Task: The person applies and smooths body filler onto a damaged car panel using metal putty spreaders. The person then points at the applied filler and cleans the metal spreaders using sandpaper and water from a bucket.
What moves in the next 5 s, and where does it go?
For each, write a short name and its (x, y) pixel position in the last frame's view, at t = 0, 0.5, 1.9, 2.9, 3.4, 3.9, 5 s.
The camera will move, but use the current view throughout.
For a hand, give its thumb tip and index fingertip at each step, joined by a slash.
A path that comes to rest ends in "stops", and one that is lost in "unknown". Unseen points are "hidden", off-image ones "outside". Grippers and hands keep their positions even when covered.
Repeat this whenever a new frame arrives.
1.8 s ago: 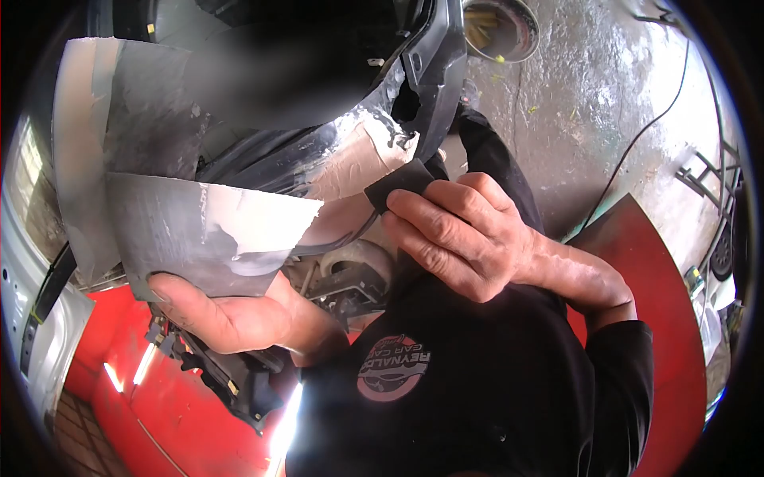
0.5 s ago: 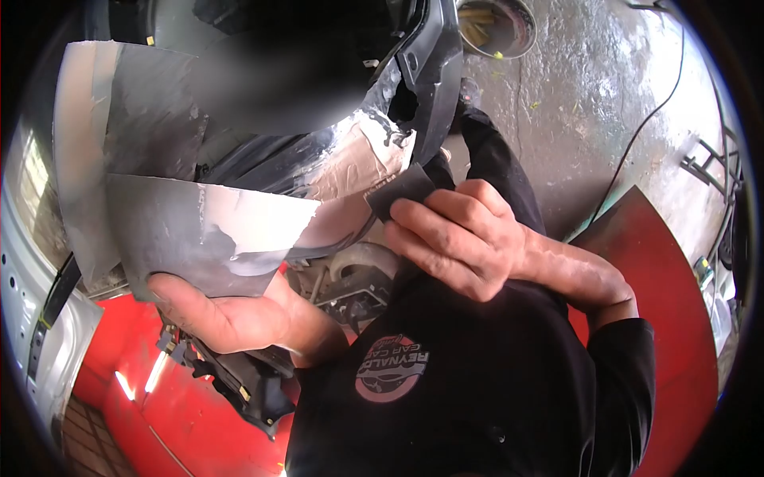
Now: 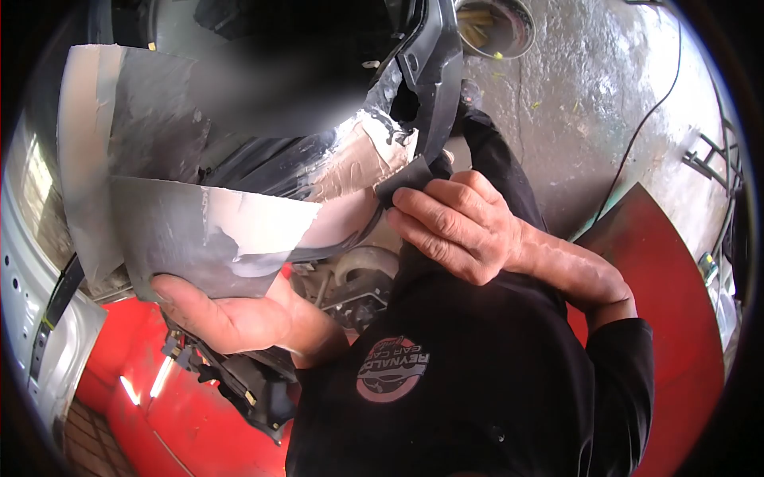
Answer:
small black rubber spreader: (402, 180) (390, 205) (393, 106) (431, 142) (412, 107) (419, 139) (456, 248)
metal putty spreader: (205, 236) (203, 237) (205, 205) (206, 199) (208, 195) (209, 203) (312, 166)
metal putty spreader: (129, 130) (127, 131) (146, 92) (146, 81) (150, 73) (148, 81) outside
left hand: (147, 289)/(135, 216) (146, 293)/(134, 216) (138, 252)/(129, 182) (132, 243)/(128, 176) (133, 237)/(133, 165) (131, 249)/(129, 177) (213, 178)/(245, 116)
right hand: (429, 235)/(406, 211) (416, 256)/(392, 237) (418, 108)/(397, 97) (459, 144)/(442, 139) (434, 111)/(416, 101) (442, 137)/(422, 132) (517, 272)/(504, 286)

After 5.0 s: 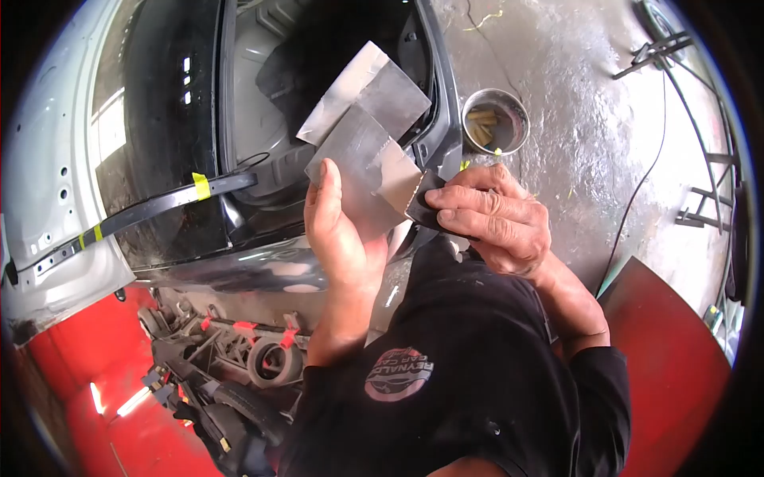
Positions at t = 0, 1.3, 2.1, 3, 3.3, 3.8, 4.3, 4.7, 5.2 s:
small black rubber spreader: (426, 200) (452, 236) (431, 251) (464, 232) (469, 235) (446, 250) (481, 247) (486, 273) (505, 208)
metal putty spreader: (364, 173) (378, 232) (354, 221) (367, 227) (350, 219) (354, 236) (344, 224) (377, 239) (372, 222)
metal putty spreader: (366, 93) (383, 156) (312, 142) (329, 142) (305, 138) (314, 150) (315, 131) (402, 146) (373, 122)
left hand: (319, 163)/(337, 144) (339, 209)/(367, 183) (298, 225)/(314, 185) (311, 227)/(329, 187) (292, 225)/(311, 185) (303, 237)/(318, 190) (284, 223)/(303, 181) (321, 234)/(357, 165) (317, 217)/(347, 159)
right hand: (464, 227)/(447, 210) (473, 231)/(455, 207) (448, 265)/(439, 242) (467, 258)/(475, 226) (477, 252)/(484, 219) (466, 266)/(451, 246) (499, 257)/(496, 230) (488, 247)/(480, 224) (521, 202)/(510, 177)

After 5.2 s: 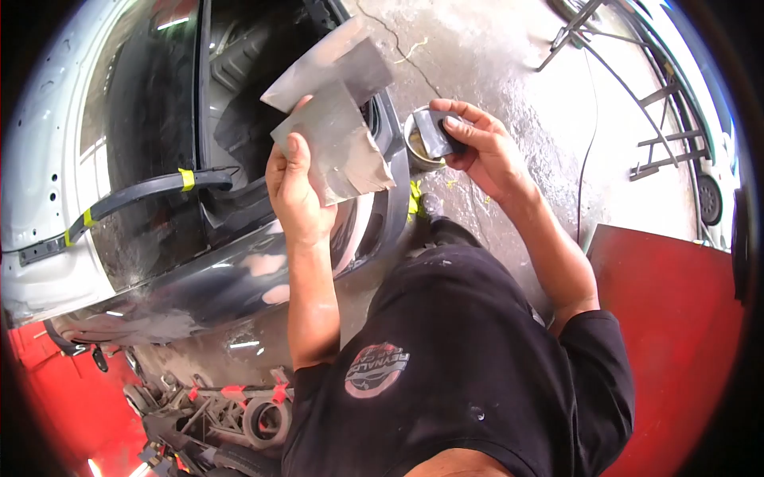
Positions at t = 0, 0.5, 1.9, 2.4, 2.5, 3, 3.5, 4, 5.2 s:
small black rubber spreader: (438, 132) (448, 132) (417, 145) (444, 114) (443, 104) (456, 132) (456, 140) (444, 194) (505, 309)
metal putty spreader: (335, 144) (359, 152) (341, 129) (369, 139) (373, 146) (381, 159) (364, 159) (319, 199) (505, 270)
metal putty spreader: (328, 68) (349, 82) (315, 74) (366, 76) (375, 81) (392, 92) (355, 92) (296, 129) (538, 237)
left hand: (294, 134)/(312, 105) (319, 134)/(334, 110) (293, 129)/(315, 108) (321, 122)/(348, 106) (336, 125)/(362, 113) (348, 131)/(369, 114) (315, 148)/(344, 128) (266, 199)/(293, 172) (518, 252)/(517, 246)
right hand: (448, 120)/(435, 110) (449, 141)/(446, 121) (429, 163)/(429, 135) (457, 119)/(449, 98) (459, 108)/(455, 87) (467, 127)/(457, 107) (470, 150)/(468, 131) (455, 210)/(463, 195) (505, 315)/(507, 312)

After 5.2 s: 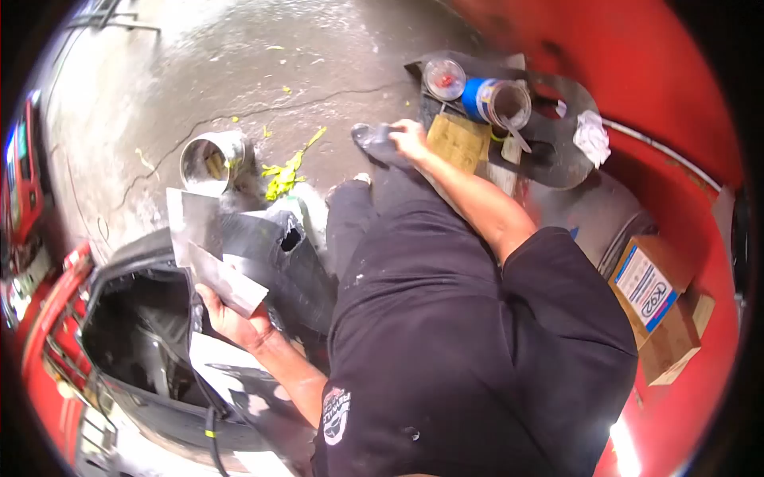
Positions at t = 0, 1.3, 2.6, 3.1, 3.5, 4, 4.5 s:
metal putty spreader: (227, 281) (203, 336) hidden (220, 380) (226, 323) (224, 335) (244, 342)
metal putty spreader: (195, 224) (157, 321) (200, 327) (245, 324) (229, 317) (238, 381) (175, 302)
left hand: (196, 292)/(202, 264) (160, 351)/(195, 328) (222, 413)/(220, 395) (213, 401)/(221, 383) (216, 339)/(208, 315) (209, 328)/(209, 317) (221, 344)/(239, 342)
right hand: (389, 136)/(389, 128) (196, 316)/(168, 330) (223, 298)/(196, 327) (273, 316)/(252, 339) (262, 297)/(237, 338) (273, 371)/(250, 397) (182, 304)/(164, 294)

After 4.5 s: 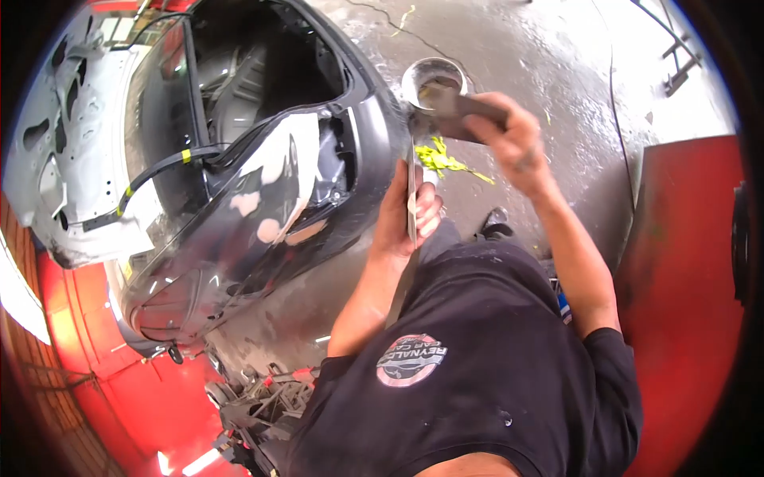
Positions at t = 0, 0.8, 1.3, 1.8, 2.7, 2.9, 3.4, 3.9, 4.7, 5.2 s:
metal putty spreader: (412, 191) (414, 162) (418, 151) (418, 149) (395, 145) (368, 109) (355, 90) (374, 77) (374, 57) (366, 63)
metal putty spreader: (460, 117) (486, 108) (473, 131) (458, 206) (441, 155) (433, 147) (419, 119) (411, 83) (430, 65) (406, 62)
left hand: (393, 162)/(413, 186) (391, 150)/(394, 142) (415, 141)/(405, 132) (416, 140)/(405, 124) (371, 135)/(389, 146) (344, 101)/(360, 118) (341, 83)/(347, 87) (361, 74)/(374, 82) (360, 58)/(363, 62) (353, 64)/(364, 67)
right hand: (466, 127)/(462, 103) (500, 113)/(493, 99) (488, 146)/(479, 118) (467, 197)/(453, 177) (451, 186)/(424, 165) (456, 166)/(430, 143) (437, 128)/(413, 108) (425, 92)/(403, 84) (440, 64)/(418, 62) (422, 61)/(401, 63)

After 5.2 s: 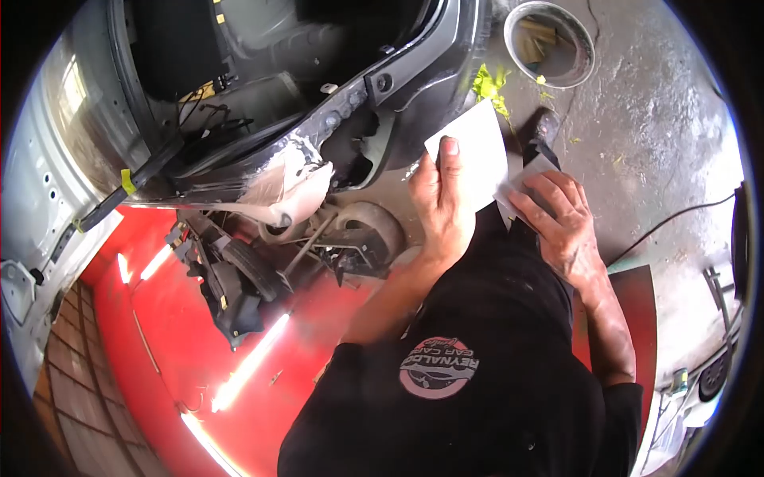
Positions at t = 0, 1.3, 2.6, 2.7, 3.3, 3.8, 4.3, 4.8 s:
metal putty spreader: (469, 155) (302, 238) (158, 246) (158, 246) (163, 244) stops
metal putty spreader: (528, 187) (425, 239) (342, 161) (337, 160) (309, 163) (305, 167) (306, 185) (307, 169)
left hand: (443, 144)/(462, 144) (275, 240)/(301, 228) (130, 244)/(139, 229) (131, 243)/(139, 229) (137, 241)/(151, 233) (138, 239)/(155, 235) (143, 237)/(161, 235) (140, 237)/(155, 228)
right hand: (540, 218)/(516, 195) (434, 268)/(408, 255) (363, 178)/(341, 152) (359, 177)/(335, 150) (335, 182)/(315, 161) (330, 188)/(310, 165) (334, 219)/(302, 179) (333, 197)/(308, 167)

